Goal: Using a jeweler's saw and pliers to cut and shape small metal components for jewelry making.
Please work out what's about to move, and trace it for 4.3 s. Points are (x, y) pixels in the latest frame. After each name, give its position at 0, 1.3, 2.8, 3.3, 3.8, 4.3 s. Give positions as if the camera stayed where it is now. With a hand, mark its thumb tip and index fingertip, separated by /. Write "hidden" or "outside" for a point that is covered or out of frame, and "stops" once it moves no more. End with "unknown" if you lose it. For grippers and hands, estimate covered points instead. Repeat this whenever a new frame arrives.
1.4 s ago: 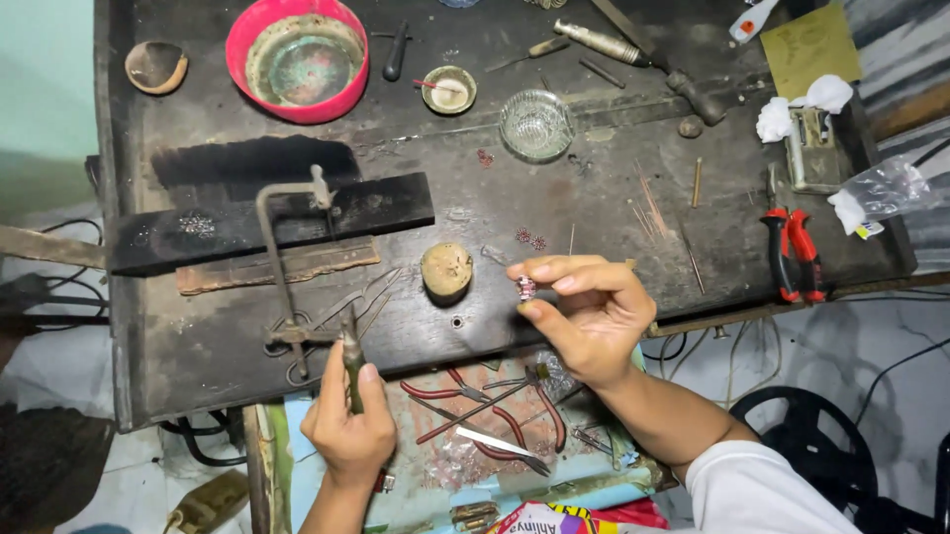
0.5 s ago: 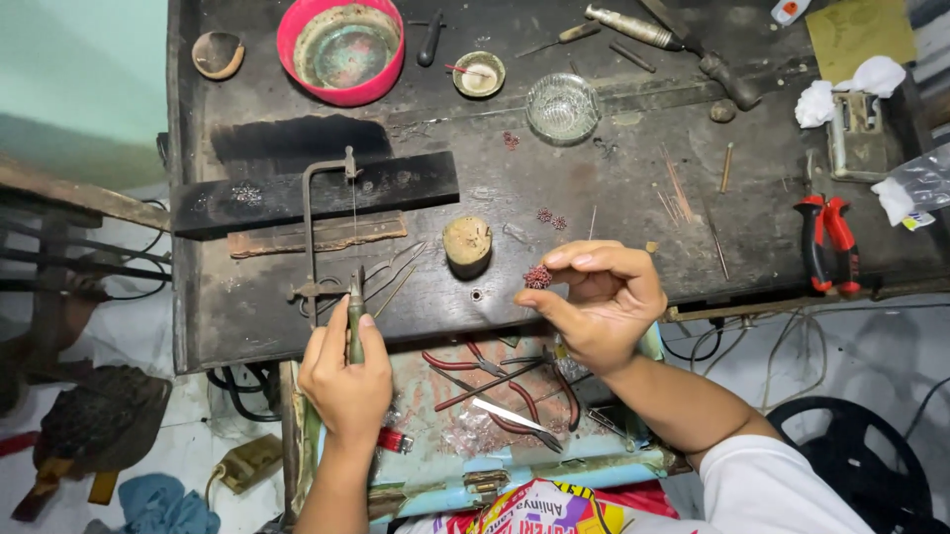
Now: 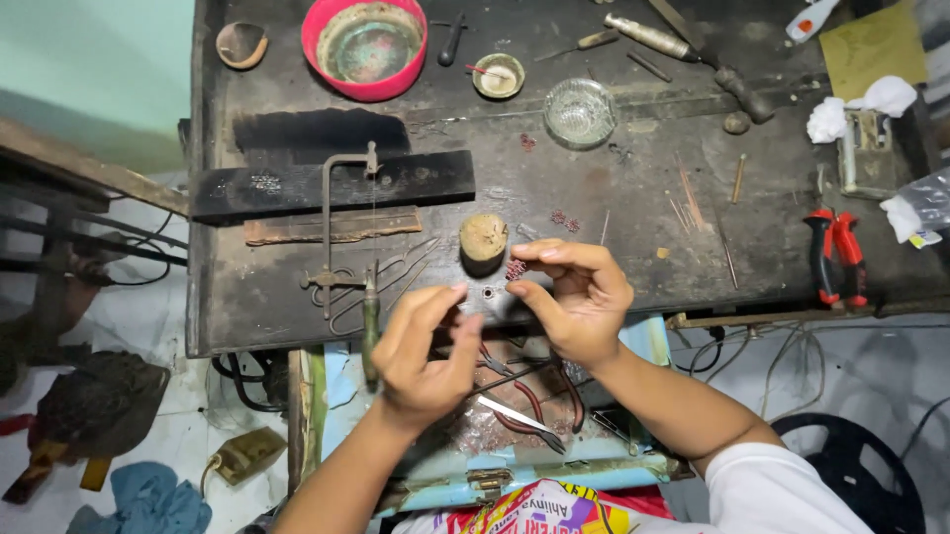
small copper filigree ornament: (517, 270) (463, 305) (459, 316) (459, 313) (459, 306) (468, 300)
left hand: (479, 313)/(465, 290) (458, 323)/(445, 312) (454, 324)/(444, 313) (448, 321)/(453, 315) (450, 312)/(462, 318) (453, 314)/(473, 303)
right hand: (513, 287)/(550, 260) (472, 304)/(465, 292) (462, 326)/(456, 305) (460, 323)/(457, 304) (462, 318)/(452, 291) (466, 321)/(474, 291)

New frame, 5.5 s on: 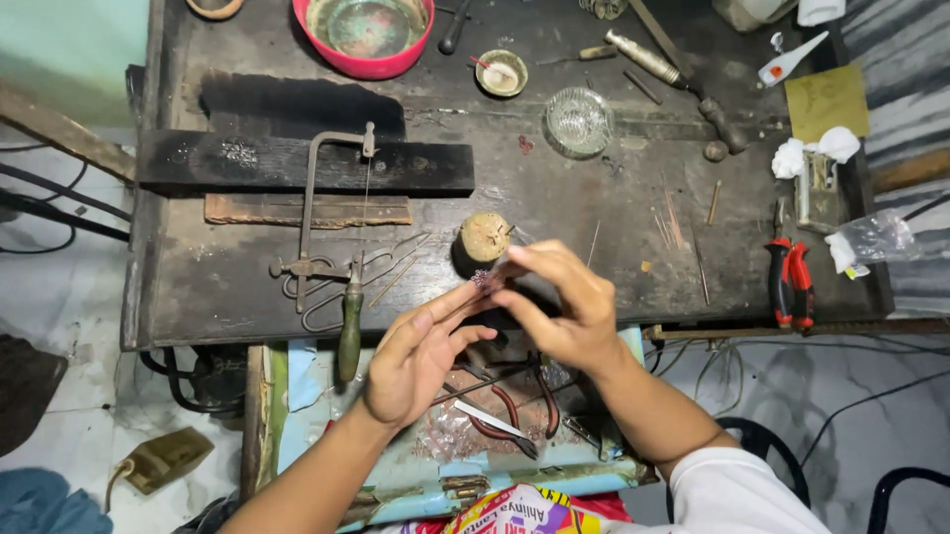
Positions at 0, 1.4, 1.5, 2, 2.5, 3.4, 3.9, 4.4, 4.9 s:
small copper filigree ornament: (482, 280) (448, 317) (449, 316) (454, 313) (443, 315) (527, 209) (520, 210) stops
small copper filigree ornament: hidden (473, 306) (474, 306) (473, 305) (508, 262) (558, 201) (559, 202) (559, 202) (545, 204)
small copper filigree ornament: hidden (495, 302) (494, 300) (490, 301) (527, 264) (580, 211) (582, 207) (585, 204) (587, 200)
left hand: (428, 319)/(479, 281) (439, 291)/(487, 296) (441, 289)/(487, 298) (443, 295)/(487, 301) (455, 297)/(499, 309) (463, 293)/(500, 302) (465, 297)/(501, 303) (468, 300)/(501, 303) (460, 296)/(493, 301)
right hand: (494, 294)/(507, 250) (464, 314)/(461, 244) (465, 311)/(461, 244) (471, 310)/(457, 269) (487, 312)/(465, 299) (562, 205)/(569, 185) (570, 198)/(567, 189) (595, 196)/(584, 193) (594, 198)/(588, 188)

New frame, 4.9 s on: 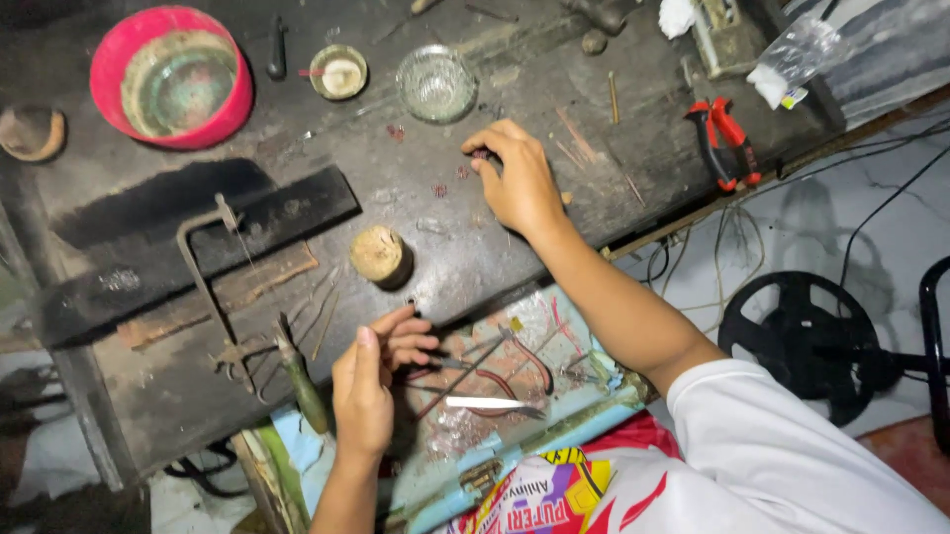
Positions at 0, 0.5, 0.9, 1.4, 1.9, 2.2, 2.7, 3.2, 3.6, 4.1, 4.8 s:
jeweler's saw with green handle: (255, 331) (255, 331) (255, 331) (255, 331) (255, 331) (255, 331) (255, 331) (255, 331) (255, 331) (276, 412) (409, 418)
round clear glass dish: (436, 83) (436, 83) (436, 83) (436, 83) (436, 83) (436, 83) (436, 83) (436, 83) (436, 83) (436, 83) (447, 194)
flat steel tweezers: (493, 405) (493, 405) (493, 405) (493, 405) (488, 385) (478, 388) stops
left hand: (362, 329)/(412, 310) (305, 361)/(296, 333) (310, 411)/(269, 398) (408, 447)/(400, 428) (449, 420)/(447, 419) (425, 427)/(419, 430) (394, 448)/(389, 446) (396, 426)/(395, 422) (301, 403)/(257, 399) (311, 480)/(297, 462) (320, 428)/(310, 405)
right hand: (476, 158)/(464, 152) (518, 160)/(521, 155) (534, 335)/(531, 330) (533, 350)/(534, 338) (516, 383)/(506, 367) (498, 415)/(493, 408) (476, 419)/(481, 418) (506, 392)/(492, 389) (511, 304)/(513, 264) (437, 136)/(466, 49) (440, 243)/(440, 132)

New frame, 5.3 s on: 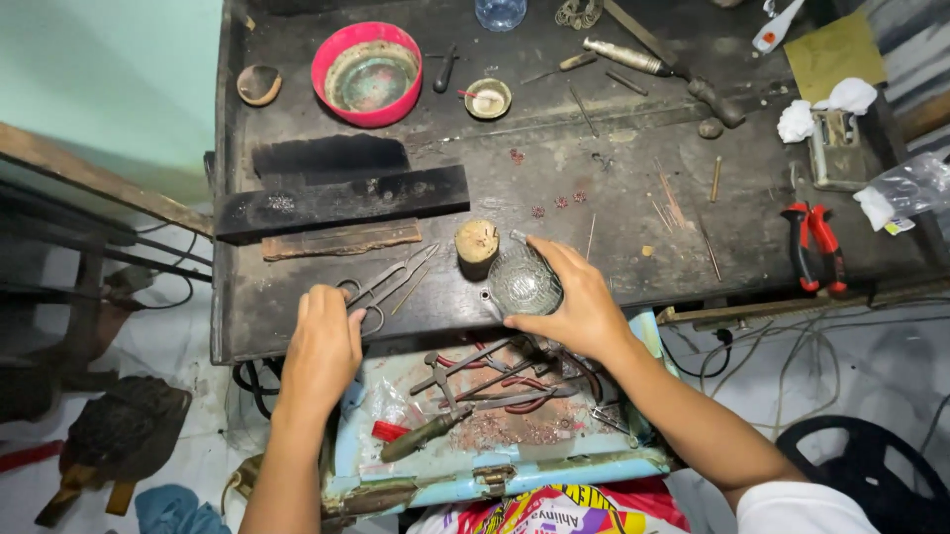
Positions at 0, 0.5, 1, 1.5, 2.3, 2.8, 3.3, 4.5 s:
round clear glass dish: (524, 285) (523, 279) (521, 279) (553, 268) stops
metal scissors with loop handles: (383, 285) (355, 291) (396, 267) (380, 270) (393, 285) stops
left hand: (362, 310)/(349, 301) (433, 334)/(431, 317) (387, 308)/(371, 292) (402, 295)/(370, 248) (414, 308)/(427, 303) (338, 288)/(344, 275) (491, 279)/(449, 211) (495, 262)/(473, 223)
right hand: (511, 327)/(528, 242) (547, 230)/(578, 182) (524, 267)/(535, 227) (528, 322)/(528, 324) (482, 351)/(475, 337) (442, 310)/(426, 299) (540, 342)/(550, 330) (481, 311)/(473, 308)

